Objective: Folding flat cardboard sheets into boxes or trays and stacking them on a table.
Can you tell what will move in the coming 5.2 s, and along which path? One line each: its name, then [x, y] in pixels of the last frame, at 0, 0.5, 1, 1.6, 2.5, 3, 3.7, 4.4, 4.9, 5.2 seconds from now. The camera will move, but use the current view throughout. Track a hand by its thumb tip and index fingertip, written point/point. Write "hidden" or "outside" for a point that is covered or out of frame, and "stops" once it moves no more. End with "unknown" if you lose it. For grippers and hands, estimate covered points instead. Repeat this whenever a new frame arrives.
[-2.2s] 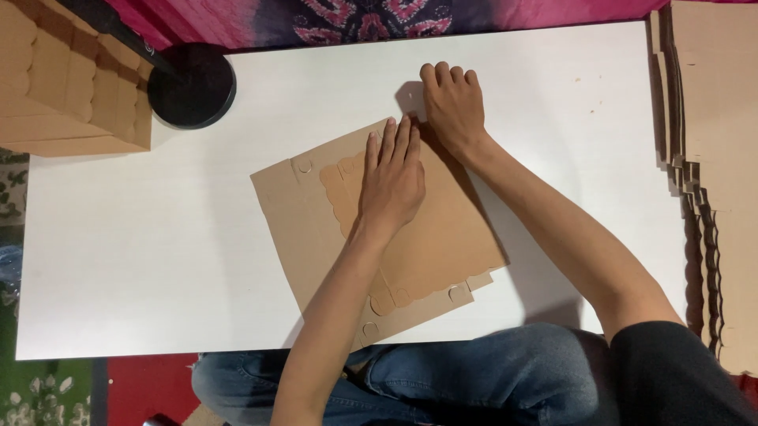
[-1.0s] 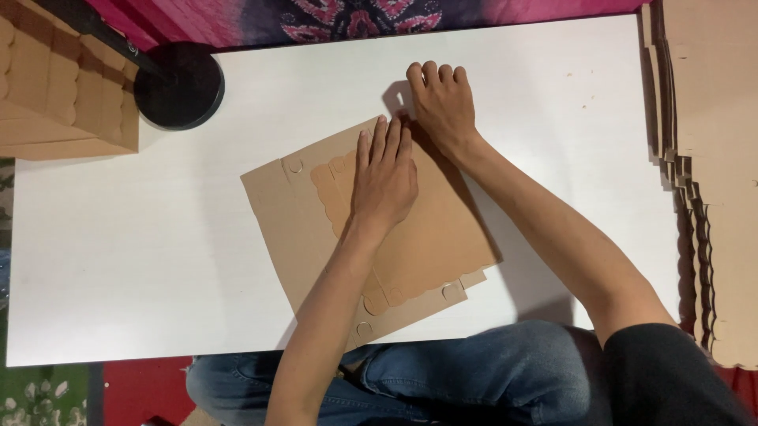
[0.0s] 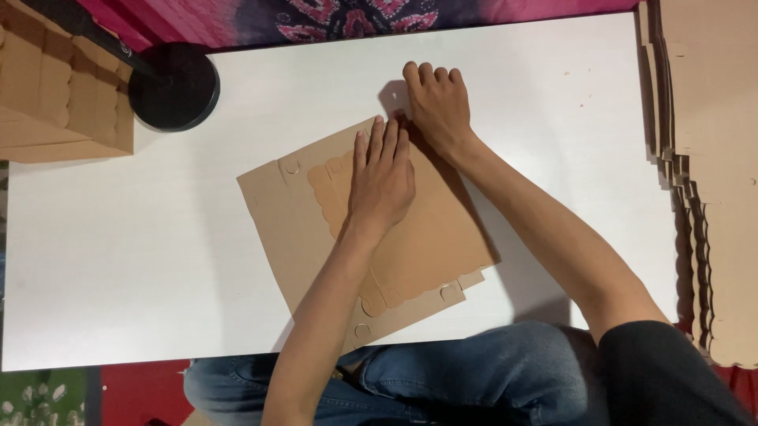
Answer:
right hand: [415, 81]/[414, 70] [466, 213]/[465, 202] [426, 114]/[425, 105] [457, 194]/[459, 187] [426, 93]/[426, 88] [469, 202]/[469, 192] [416, 95]/[420, 91] [422, 102]/[425, 100] [440, 128]/[442, 124] [470, 197]/[473, 189]

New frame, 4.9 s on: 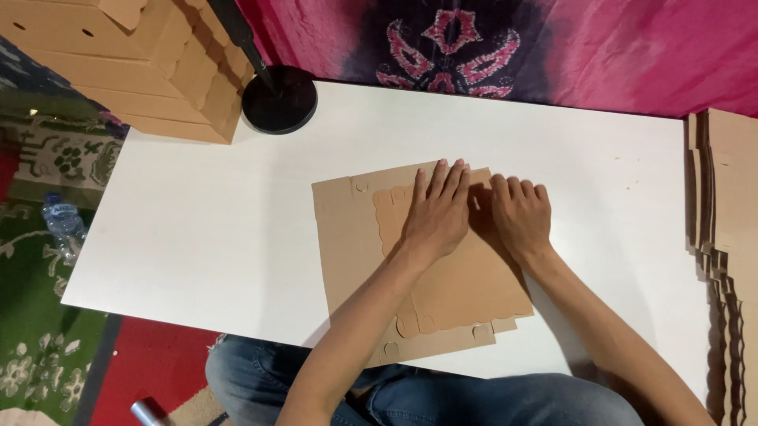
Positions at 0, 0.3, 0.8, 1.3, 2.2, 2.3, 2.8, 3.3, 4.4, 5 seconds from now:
right hand: [493, 185]/[496, 182] [511, 254]/[515, 247] [486, 164]/[489, 160] [481, 140]/[484, 140] [485, 151]/[488, 150] [478, 130]/[484, 128] [507, 256]/[507, 251] [489, 157]/[487, 150] [489, 164]/[491, 156] [498, 218]/[497, 209]

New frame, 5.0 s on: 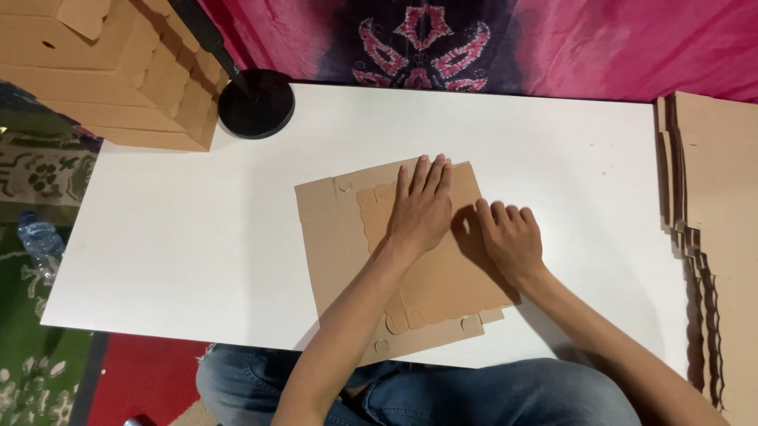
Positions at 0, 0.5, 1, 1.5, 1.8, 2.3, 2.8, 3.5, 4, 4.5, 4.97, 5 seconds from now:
right hand: [482, 214]/[481, 205] [476, 190]/[474, 183] [470, 177]/[469, 171] [486, 213]/[486, 208] [474, 177]/[475, 172] [479, 221]/[479, 215] [474, 179]/[473, 172] [491, 247]/[485, 237] [466, 164]/[466, 161] [469, 187]/[469, 181] [487, 239]/[483, 231] [484, 232]/[480, 225]

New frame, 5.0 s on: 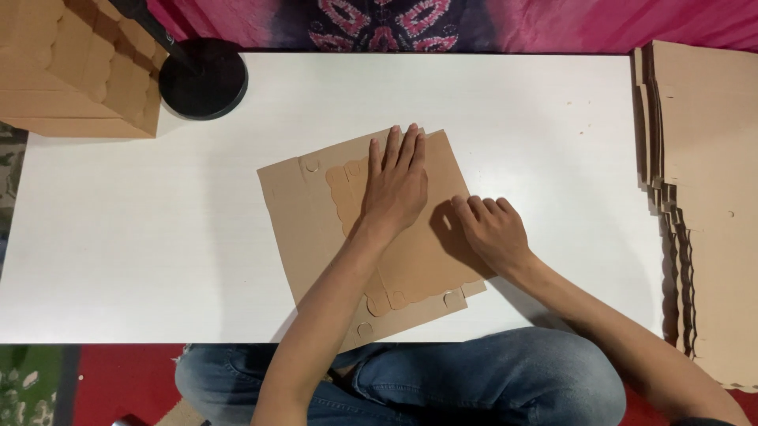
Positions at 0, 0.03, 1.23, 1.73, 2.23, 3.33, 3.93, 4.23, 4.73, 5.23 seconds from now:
left hand: [419, 171]/[421, 140] [419, 170]/[421, 139] [419, 170]/[421, 139] [417, 165]/[416, 144] [416, 167]/[418, 137] [419, 166]/[419, 138] [419, 166]/[411, 142] [411, 175]/[418, 138] [415, 168]/[415, 140] [413, 162]/[405, 149]
right hand: [464, 209]/[459, 201] [460, 202]/[457, 195] [470, 213]/[466, 209] [431, 105]/[427, 99] [474, 227]/[468, 219] [472, 217]/[466, 207] [422, 96]/[421, 79] [438, 170]/[437, 158] [437, 171]/[437, 158] [410, 96]/[414, 84]

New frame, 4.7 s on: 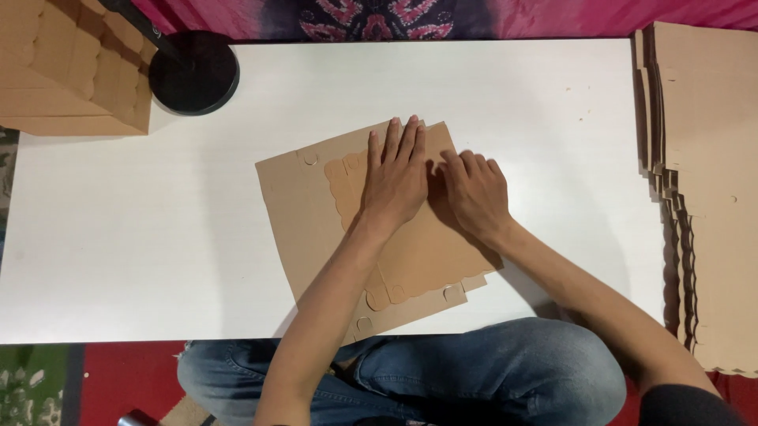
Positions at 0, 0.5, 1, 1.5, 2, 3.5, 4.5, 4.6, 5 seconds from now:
right hand: [442, 165]/[443, 152] [415, 86]/[419, 75] [459, 201]/[461, 187] [414, 86]/[423, 73] [441, 171]/[446, 153] [447, 179]/[454, 161] [438, 162]/[445, 146] [441, 177]/[449, 161] [422, 109]/[430, 97]

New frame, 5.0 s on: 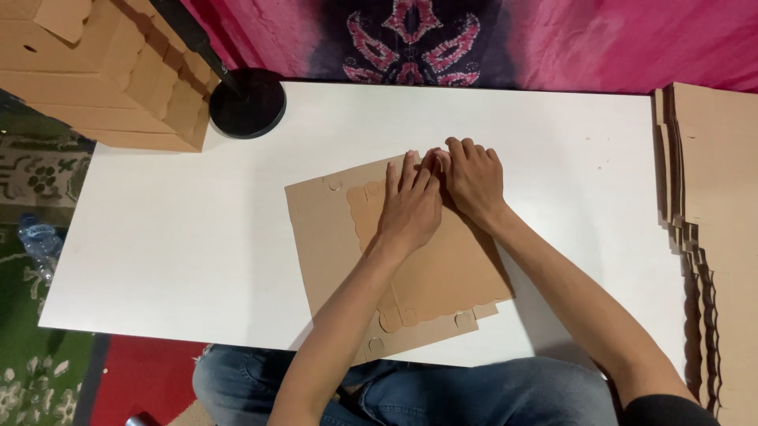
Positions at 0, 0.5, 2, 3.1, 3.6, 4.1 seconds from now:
left hand: [436, 192]/[437, 176] [440, 189]/[440, 167] [441, 192]/[443, 165] stops
right hand: [440, 154]/[448, 142] [443, 158]/[452, 147] [478, 232]/[486, 214] [478, 242]/[485, 225] [444, 132]/[454, 124] [452, 186]/[461, 172]

